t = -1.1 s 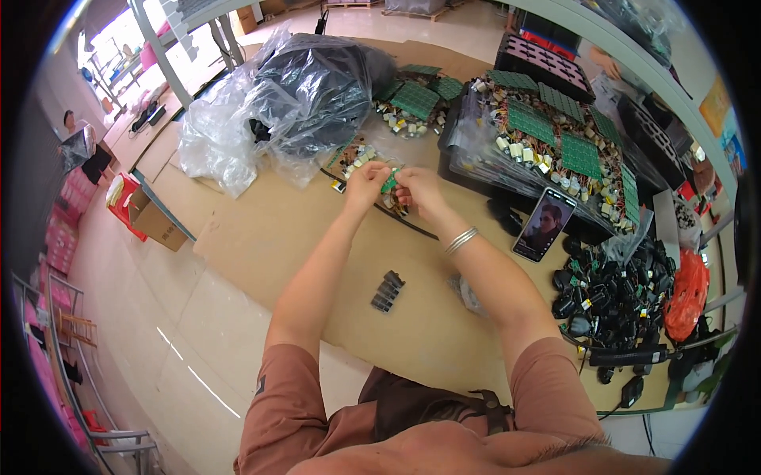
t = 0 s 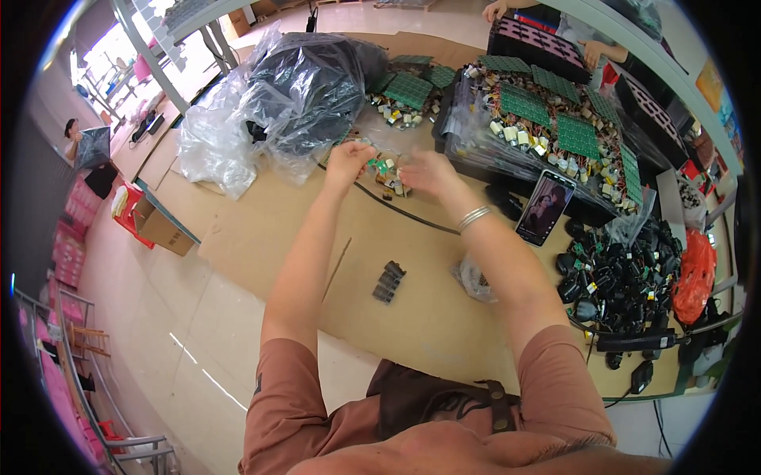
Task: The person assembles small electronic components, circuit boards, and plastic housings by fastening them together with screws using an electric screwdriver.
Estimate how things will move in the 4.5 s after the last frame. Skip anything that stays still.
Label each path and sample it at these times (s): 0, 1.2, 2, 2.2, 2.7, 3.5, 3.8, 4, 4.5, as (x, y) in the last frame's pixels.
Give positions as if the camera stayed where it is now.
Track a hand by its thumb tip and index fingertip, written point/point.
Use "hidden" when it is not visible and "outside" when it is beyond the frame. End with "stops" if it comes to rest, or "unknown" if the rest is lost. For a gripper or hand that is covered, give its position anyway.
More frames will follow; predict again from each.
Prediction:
small wired circuit board with battery and silver component: (402, 178) (580, 320) (577, 335) (579, 321) (551, 335) (544, 339) (562, 348) (515, 359) (517, 356)
black oval plastic housing: (508, 204) (508, 204) (489, 216) (483, 220) (489, 351) (493, 361) stops
black rounded plastic cover: (497, 194) (497, 194) (490, 212) (487, 217) (461, 201) stops
small black ribbed plastic bracket: (395, 271) (407, 256) (445, 291) stops
left hand: (374, 150)/(375, 153) (416, 263)/(408, 248) (493, 219)/(505, 203) (477, 238)/(488, 214) (484, 374)/(486, 331) (489, 388)/(478, 346) (489, 380)/(496, 346) stops
right hand: (413, 153)/(411, 158) (573, 325)/(582, 305) (576, 342)/(585, 319) (584, 326)/(586, 305) (549, 344)/(553, 327) (544, 351)/(551, 335) (560, 355)/(568, 340) (513, 364)/(516, 350) (507, 368)/(502, 360)

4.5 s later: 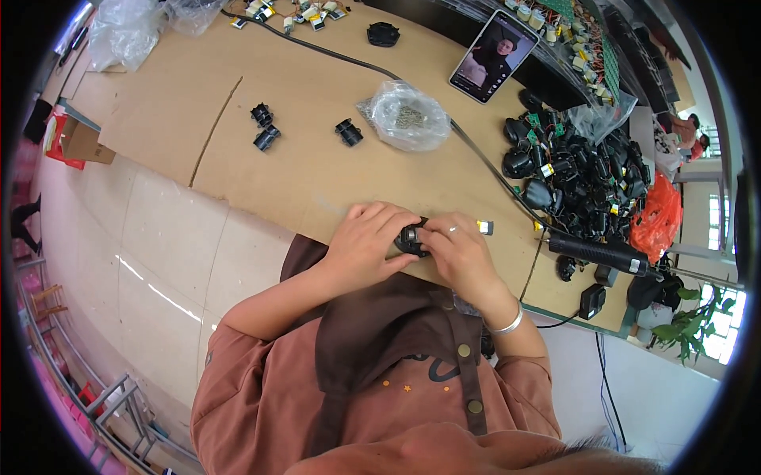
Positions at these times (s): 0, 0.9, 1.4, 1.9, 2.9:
small wired circuit board with battery and silver component: (446, 234) (447, 233) (424, 229) (457, 246) (446, 225)
small black ribbed plastic bracket: (348, 132) (348, 132) (364, 137) (381, 164) (416, 224)
left hand: (408, 258)/(415, 220) (408, 251)/(415, 225) (366, 152)/(374, 137) (419, 252)/(426, 228) (407, 247)/(407, 215)
right hand: (433, 249)/(426, 236) (432, 248)/(426, 224) (453, 233)/(450, 212) (421, 248)/(412, 233) (424, 241)/(422, 223)

